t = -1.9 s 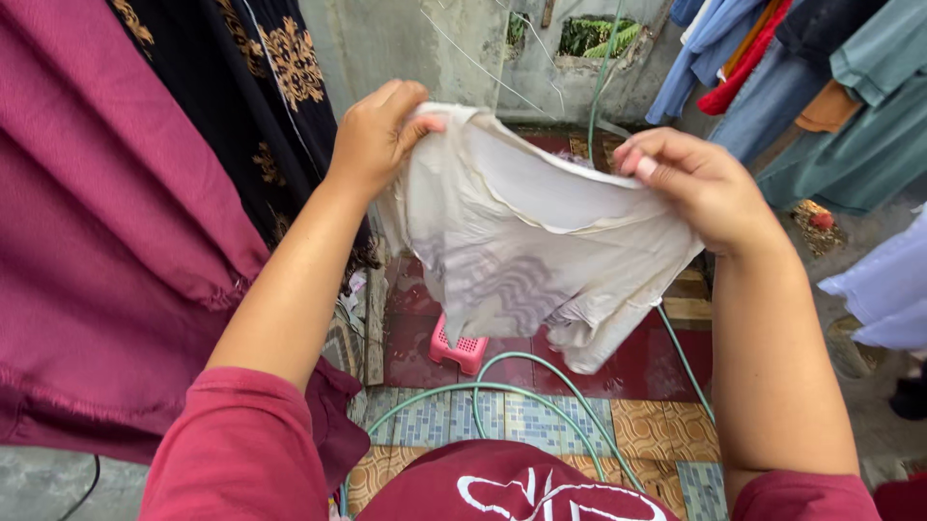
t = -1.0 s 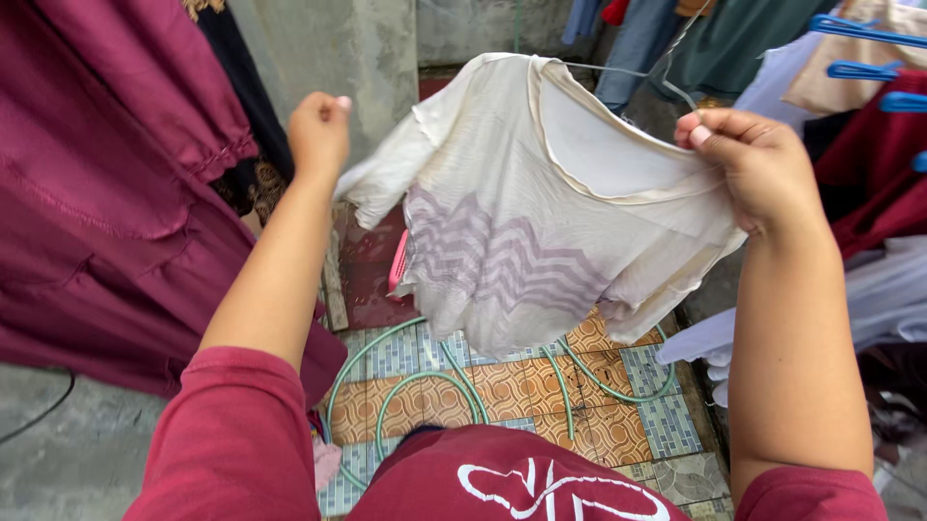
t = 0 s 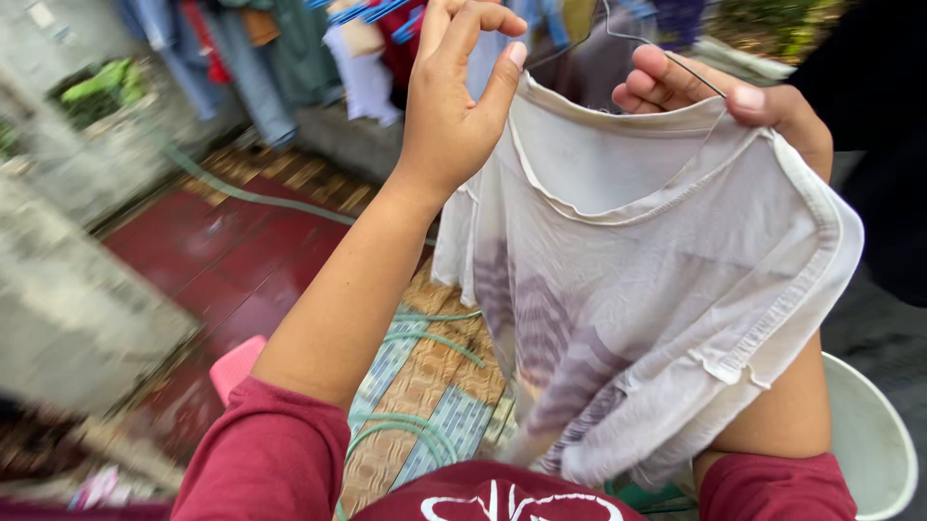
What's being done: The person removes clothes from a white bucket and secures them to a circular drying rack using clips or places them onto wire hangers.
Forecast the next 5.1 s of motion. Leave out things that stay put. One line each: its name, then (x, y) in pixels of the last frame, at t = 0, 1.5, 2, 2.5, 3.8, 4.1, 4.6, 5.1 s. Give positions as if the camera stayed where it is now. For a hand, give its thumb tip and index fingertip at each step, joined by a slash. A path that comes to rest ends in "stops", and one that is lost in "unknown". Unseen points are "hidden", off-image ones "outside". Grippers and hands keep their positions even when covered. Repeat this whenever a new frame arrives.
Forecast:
white shirt with purple zigzag pattern: (645, 289) outside (766, 122) (766, 122) (766, 122) (766, 122) (766, 122) hidden
black trousers with white pocket lining: hidden hidden outside (811, 475) (689, 252) (570, 215) (409, 284) (385, 307)
left hand: (516, 53)/(510, 35) outside (878, 179)/(882, 172) (868, 292)/(878, 286) (569, 230)/(564, 227) (510, 218)/(529, 234) (295, 246)/(296, 237) (389, 190)/(375, 164)
right hand: (728, 99)/(649, 61) outside outside (781, 495)/(806, 465) (760, 265)/(772, 227) (592, 232)/(591, 193) (490, 232)/(488, 211) (278, 217)/(273, 208)

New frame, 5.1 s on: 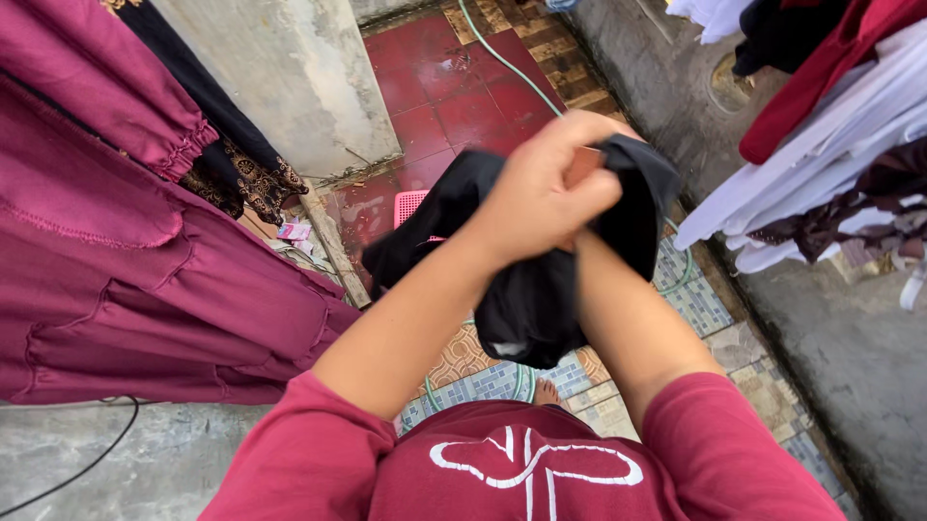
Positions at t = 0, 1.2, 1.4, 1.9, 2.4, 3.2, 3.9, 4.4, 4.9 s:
black trousers with white pocket lining: (529, 282) (632, 204) (615, 196) (579, 168) (503, 188) (437, 128) (462, 154) (512, 151) (508, 142)
left hand: (600, 188)/(604, 153) (637, 167)/(634, 143) (607, 198)/(580, 153) (566, 173)/(557, 138) (475, 106)/(463, 103) (418, 60)/(412, 63) (419, 144)/(394, 126) (453, 144)/(452, 158) (530, 22)/(553, 42)
right hand: (491, 140)/(491, 127) (569, 122)/(566, 98) (574, 117)/(572, 89) (529, 107)/(532, 75) (507, 117)/(513, 95) (509, 179)/(514, 149) (476, 85)/(489, 91) (581, 67)/(591, 73) (485, 118)/(461, 103)

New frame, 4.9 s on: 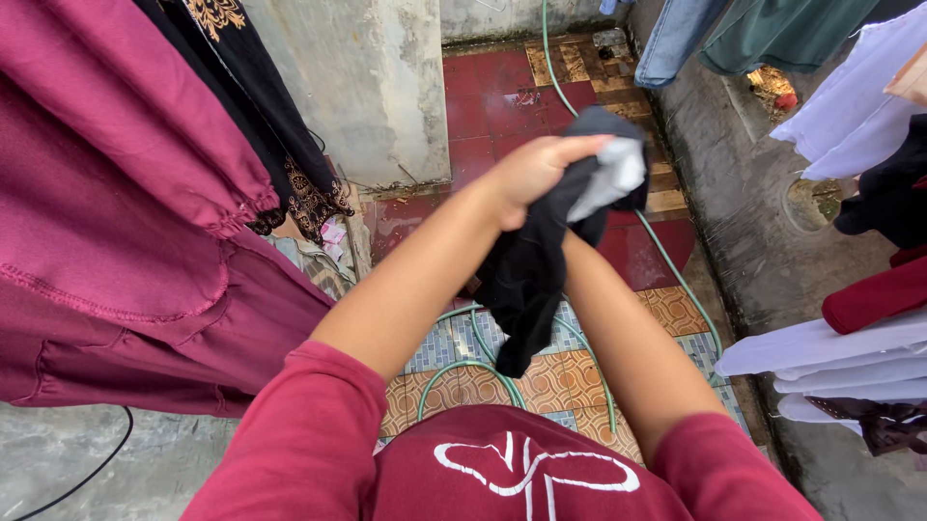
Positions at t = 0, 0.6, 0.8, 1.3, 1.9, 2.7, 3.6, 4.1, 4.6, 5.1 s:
black trousers with white pocket lining: (543, 239) (525, 236) (558, 237) (531, 252) (507, 228) (512, 162) (471, 124) (382, 107) (390, 51) (435, 153)
thin wire hanger: hidden hidden hidden hidden (477, 12) (477, 12) (477, 12) (473, 15) (548, 46) (606, 119)
left hand: (593, 137)/(614, 160) (546, 175)/(541, 160) (576, 193)/(586, 171) (566, 225)/(568, 198) (466, 123)/(459, 122) (470, 53)/(476, 67) outside outside outside (453, 39)/(446, 29)
right hand: (529, 204)/(508, 183) (518, 153)/(504, 122) (519, 158)/(505, 124) (516, 161)/(505, 121) (531, 202)/(504, 169) (678, 264)/(720, 250) outside outside outside/(550, 4) (680, 21)/(660, 48)

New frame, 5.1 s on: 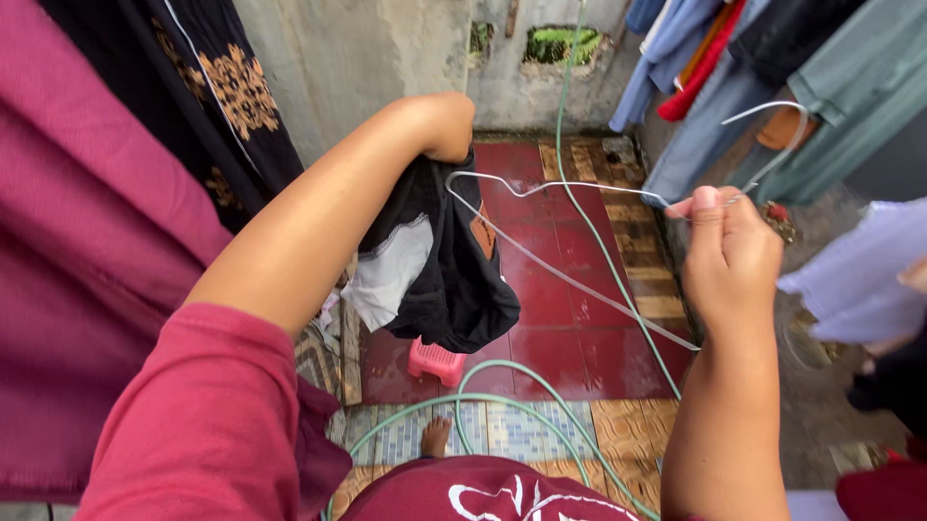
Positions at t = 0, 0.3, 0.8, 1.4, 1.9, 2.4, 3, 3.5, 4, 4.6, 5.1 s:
black trousers with white pocket lining: (435, 260) (479, 301) (522, 378) (408, 392) (480, 472) outside outside outside outside hidden hidden
thin wire hanger: (616, 239) (509, 310) (541, 358) (539, 333) (603, 398) outside outside outside outside hidden hidden
left hand: (463, 155)/(458, 143) (531, 210)/(516, 200) (593, 283)/(574, 268) (477, 308)/(489, 283) (509, 392)/(501, 363) outside outside outside outside unknown
right hand: (696, 192)/(673, 209) (577, 275)/(566, 302) (560, 327)/(569, 337) (523, 347)/(547, 335) (587, 465)/(618, 480) outside outside outside unknown

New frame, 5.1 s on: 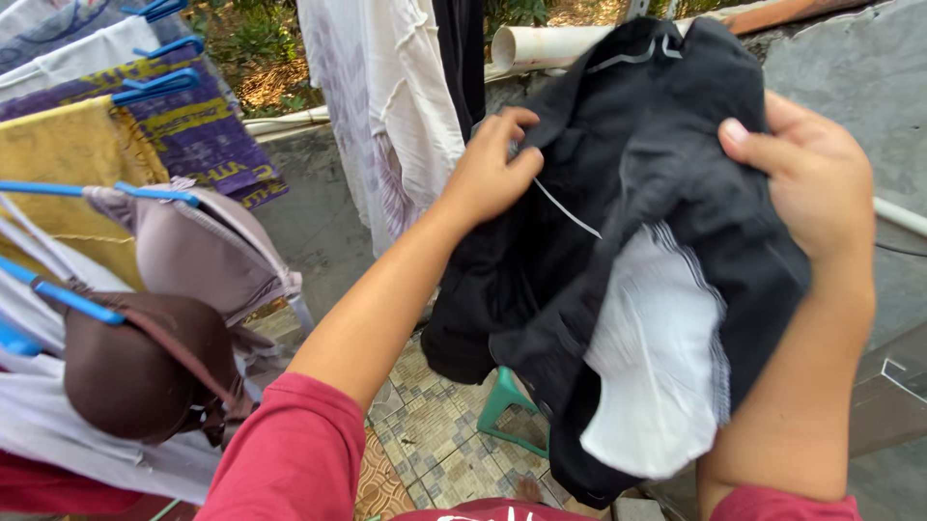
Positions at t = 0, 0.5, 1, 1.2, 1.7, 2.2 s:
black trousers with white pocket lining: (623, 253) (565, 148) (505, 133) (448, 196) (72, 496) hidden
thin wire hanger: (601, 159) (524, 39) outside outside outside hidden
left hand: (531, 156)/(529, 121) (487, 88)/(461, 60) outside (341, 74)/(393, 66) outside unknown
right hand: (726, 127)/(707, 85) outside outside (414, 99)/(454, 22) outside unknown

